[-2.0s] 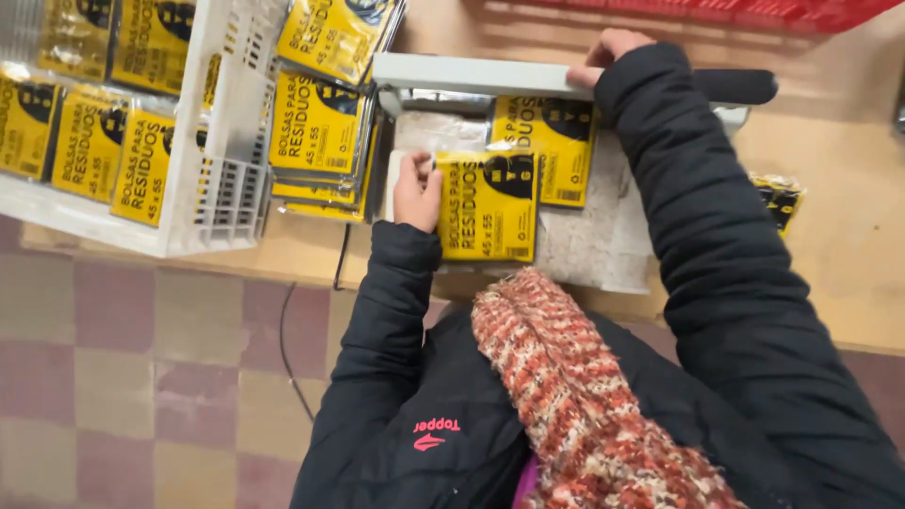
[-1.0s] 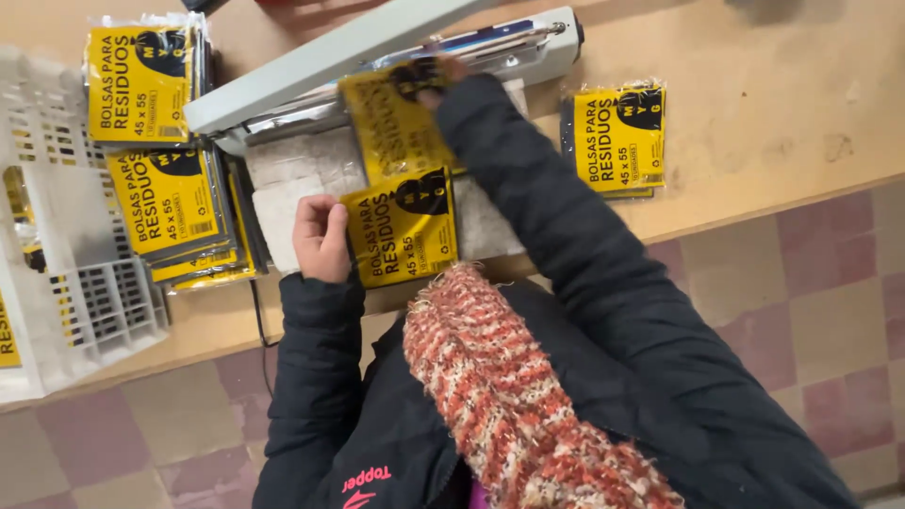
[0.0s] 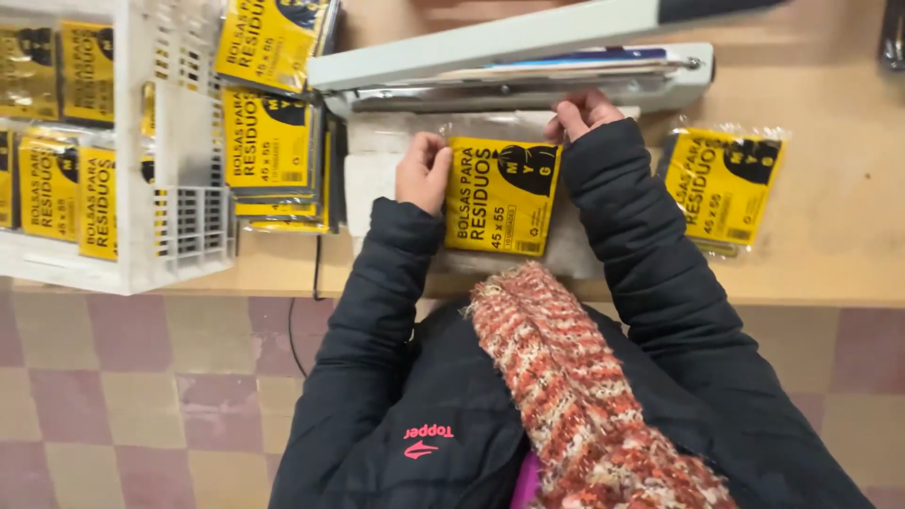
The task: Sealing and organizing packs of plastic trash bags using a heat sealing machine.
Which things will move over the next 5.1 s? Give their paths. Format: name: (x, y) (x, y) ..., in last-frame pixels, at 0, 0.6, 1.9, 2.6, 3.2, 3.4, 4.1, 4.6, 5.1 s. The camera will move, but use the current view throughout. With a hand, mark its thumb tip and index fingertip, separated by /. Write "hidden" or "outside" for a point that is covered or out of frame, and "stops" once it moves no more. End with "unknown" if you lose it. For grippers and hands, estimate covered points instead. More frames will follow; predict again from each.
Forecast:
grey heat sealer lever with black handle: (544, 34) (544, 34) (527, 45) (548, 59) (536, 32) (536, 32) (536, 32) (536, 32) (505, 55)
yellow trash bag pack: (502, 195) (508, 136) (527, 130) (527, 130) (525, 119) (532, 131) (738, 167) stops
yellow trash bag pack: (269, 139) (269, 139) (291, 135) (460, 200) (476, 211) (473, 226) (506, 187) (490, 147) (509, 138)
left hand: (447, 145)/(445, 143) (451, 103)/(439, 100) (271, 151)/(255, 158) (424, 203)/(420, 175) (435, 170)/(426, 172) (428, 186)/(426, 185) (444, 169)/(441, 166) (439, 116)/(427, 112) (451, 108)/(441, 104)
right hand: (562, 105)/(558, 107) (548, 84)/(570, 77) (547, 52)/(576, 34) (569, 49)/(589, 34) (548, 124)/(580, 97) (569, 132)/(593, 102) (580, 159)/(579, 136) (535, 80)/(550, 80) (525, 45)/(556, 32)

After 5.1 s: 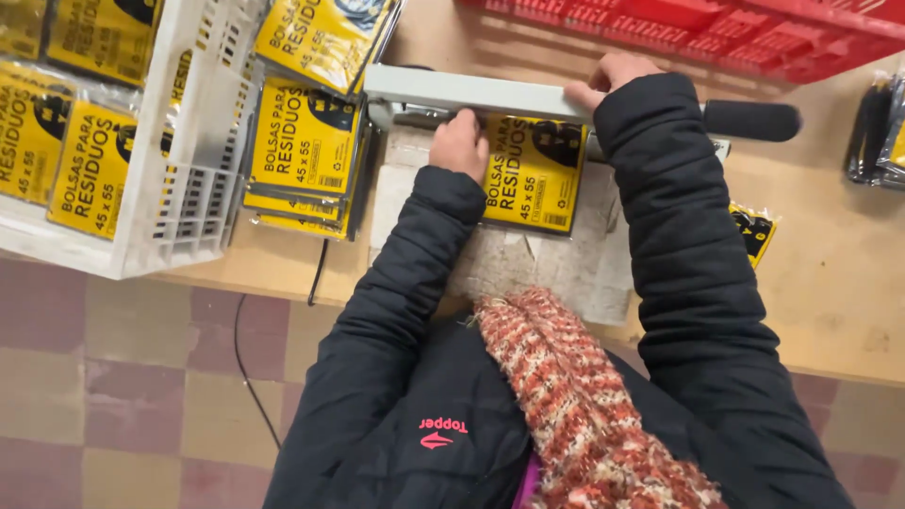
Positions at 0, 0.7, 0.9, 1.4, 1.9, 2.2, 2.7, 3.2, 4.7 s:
grey heat sealer lever with black handle: (580, 102) (565, 94) (570, 89) (594, 92) (602, 116) (678, 106) (678, 106) (678, 106) (570, 109)
yellow trash bag pack: (534, 173) (548, 167) (548, 167) (548, 167) (548, 167) (548, 167) (624, 192) (718, 227) (742, 244)
yellow trash bag pack: (305, 137) (305, 137) (323, 126) (315, 136) (456, 209) (461, 214) (464, 234) (494, 225) (530, 179)
left hand: (481, 134)/(473, 129) (301, 136)/(257, 130) (279, 132)/(252, 130) (262, 153)/(257, 139) (405, 202)/(405, 190) (413, 202)/(409, 190) (417, 203)/(420, 187) (444, 192)/(446, 177) (395, 57)/(379, 65)
right hand: (570, 90)/(600, 84) (587, 96)/(613, 88) (587, 97)/(613, 88) (580, 93)/(607, 87) (620, 68)/(621, 76) (625, 130)/(627, 134) (657, 197)/(672, 176) (668, 216)/(693, 203) (570, 102)/(591, 96)

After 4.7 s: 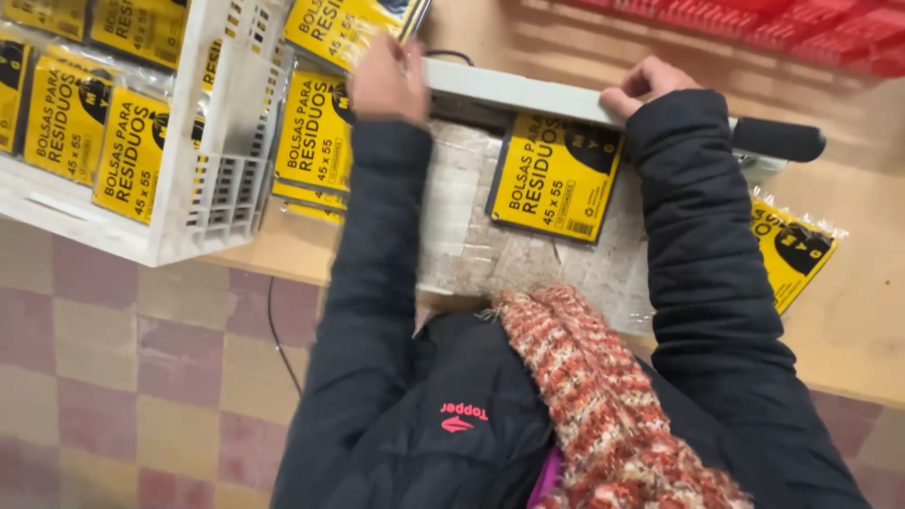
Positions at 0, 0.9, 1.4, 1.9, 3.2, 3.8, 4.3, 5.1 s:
grey heat sealer lever with black handle: (608, 109) (607, 97) (625, 114) (672, 122) (672, 122) (617, 127) (626, 114) (641, 121)
yellow trash bag pack: (556, 175) (556, 175) (556, 175) (570, 178) (807, 273) stops
yellow trash bag pack: (339, 25) (345, 58) (349, 79) (477, 255) (552, 191) (567, 186) stops
yellow trash bag pack: hidden hidden (388, 52) (388, 52) (388, 52) (388, 52) (412, 21) (409, 97)
right hand: (607, 94)/(631, 88) (607, 100)/(628, 96) (637, 97)/(649, 88) (612, 163)/(630, 150) (623, 145)/(643, 151) (617, 112)/(640, 105) (618, 108)/(640, 104) (626, 103)/(645, 101)

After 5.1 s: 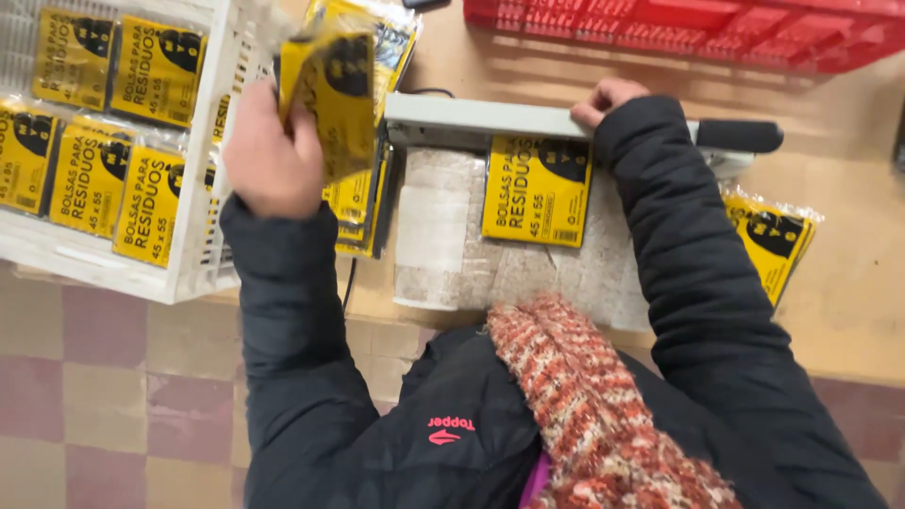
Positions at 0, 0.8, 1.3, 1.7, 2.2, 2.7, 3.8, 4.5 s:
grey heat sealer lever with black handle: (580, 123) (591, 103) (591, 103) (591, 103) (571, 122) (560, 113) (563, 100) (602, 106)
yellow trash bag pack: (537, 189) (534, 173) (741, 240) stops
yellow trash bag pack: (332, 99) (419, 228) (538, 254) (514, 202) (518, 192) (523, 177) stops
yellow trash bag pack: (385, 35) (385, 35) (385, 35) (385, 35) (385, 35) (385, 35) (345, 35) (418, 199)
left hand: (296, 102)/(285, 85) (368, 226)/(363, 223) (484, 225)/(480, 219) (467, 167)/(458, 172) (471, 153)/(460, 156) (373, 60)/(357, 61) (298, 20)/(295, 16) (347, 201)/(337, 195)
right hand: (573, 112)/(592, 109) (573, 158)/(596, 133) (671, 220)/(686, 197) (562, 157)/(570, 159) (560, 104)/(588, 96) (567, 112)/(593, 100) (569, 101)/(588, 94) (561, 161)/(579, 140)

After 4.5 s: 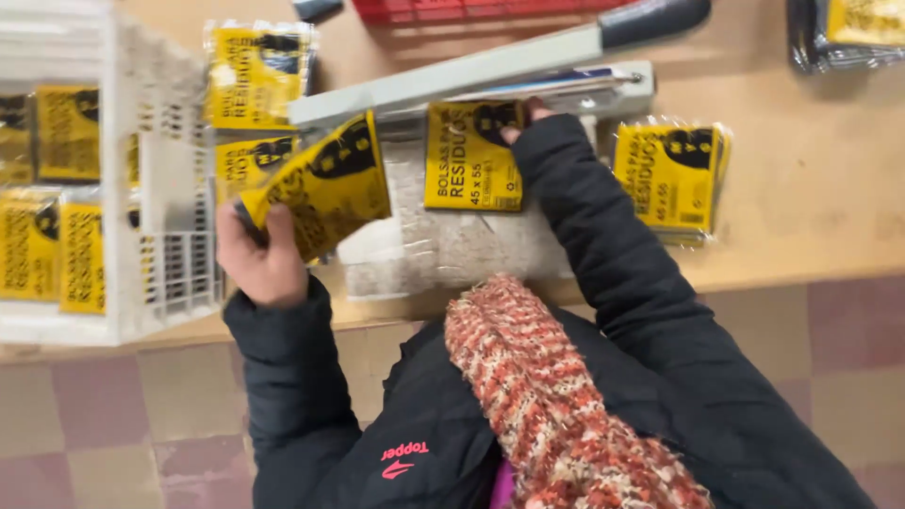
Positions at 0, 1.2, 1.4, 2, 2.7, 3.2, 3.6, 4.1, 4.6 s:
grey heat sealer lever with black handle: (502, 64) (502, 64) (506, 78) (480, 93) (472, 81) (476, 107) (486, 101) stops
yellow trash bag pack: (475, 156) (678, 190) (678, 190) (678, 190) (678, 190) (678, 190) (678, 190) (678, 190) hidden
yellow trash bag pack: (318, 184) (475, 175) (477, 173) (477, 171) (476, 166) (489, 170) (484, 182) (562, 226) (564, 226)
left hand: (287, 206)/(274, 202) (422, 145)/(415, 148) (423, 146)/(416, 146) (434, 156)/(414, 150) (463, 182)/(421, 160) (471, 180)/(431, 167) (463, 189)/(442, 191) (526, 231)/(510, 213) (543, 216)/(498, 192)
right hand: (513, 136)/(528, 112) (520, 122)/(527, 123) (490, 90)/(504, 78) (496, 96)/(514, 87) (496, 94)/(514, 84) (502, 92)/(519, 83) (548, 107)/(556, 105) (582, 234)/(596, 201) (585, 236)/(631, 205)

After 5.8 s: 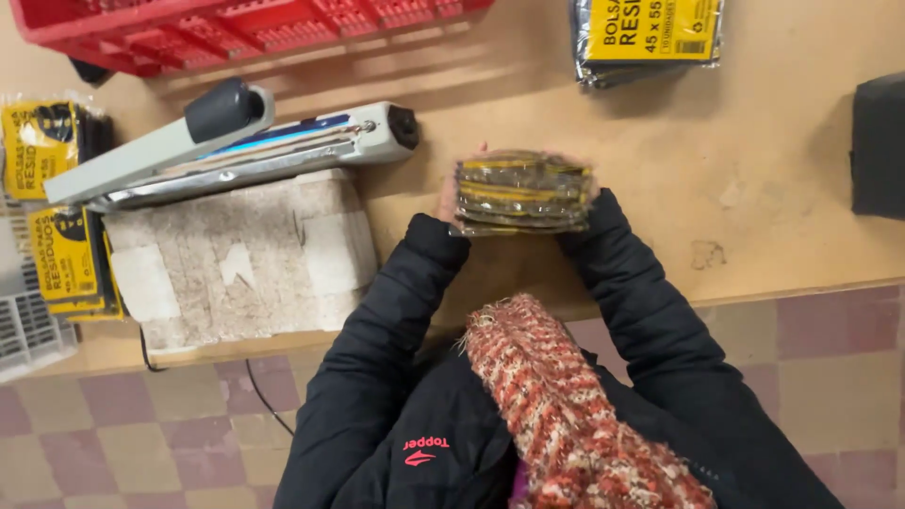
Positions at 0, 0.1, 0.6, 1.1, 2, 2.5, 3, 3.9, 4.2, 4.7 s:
grey heat sealer lever with black handle: (158, 150) (158, 150) (158, 150) (158, 150) (158, 150) (158, 150) (158, 150) (342, 110) (373, 117) (360, 105)
stack of yellow trash bag packs: (522, 192) (549, 175) (767, 9) (828, 40) hidden hidden hidden hidden hidden hidden
yellow trash bag pack: (40, 148) (40, 148) hidden hidden (242, 53) (162, 107) (410, 234) (438, 179) (435, 180) (442, 170)
left hand: (477, 152)/(507, 154) (510, 159)/(529, 144) (731, 41)/(693, 8) (817, 97)/(815, 70) (245, 58)/(209, 53) (196, 122)/(174, 119) (363, 207)/(372, 199) (383, 150)/(378, 155) (376, 146)/(371, 153) (257, 211)/(226, 217)
right hand: (578, 167)/(560, 153) (613, 158)/(601, 134) (784, 18)/outside (737, 37)/(765, 6) (608, 130)/(623, 117) (457, 183)/(450, 145) (450, 164)/(447, 167) (410, 83)/(437, 62) (436, 91)/(462, 75) (442, 88)/(470, 73)

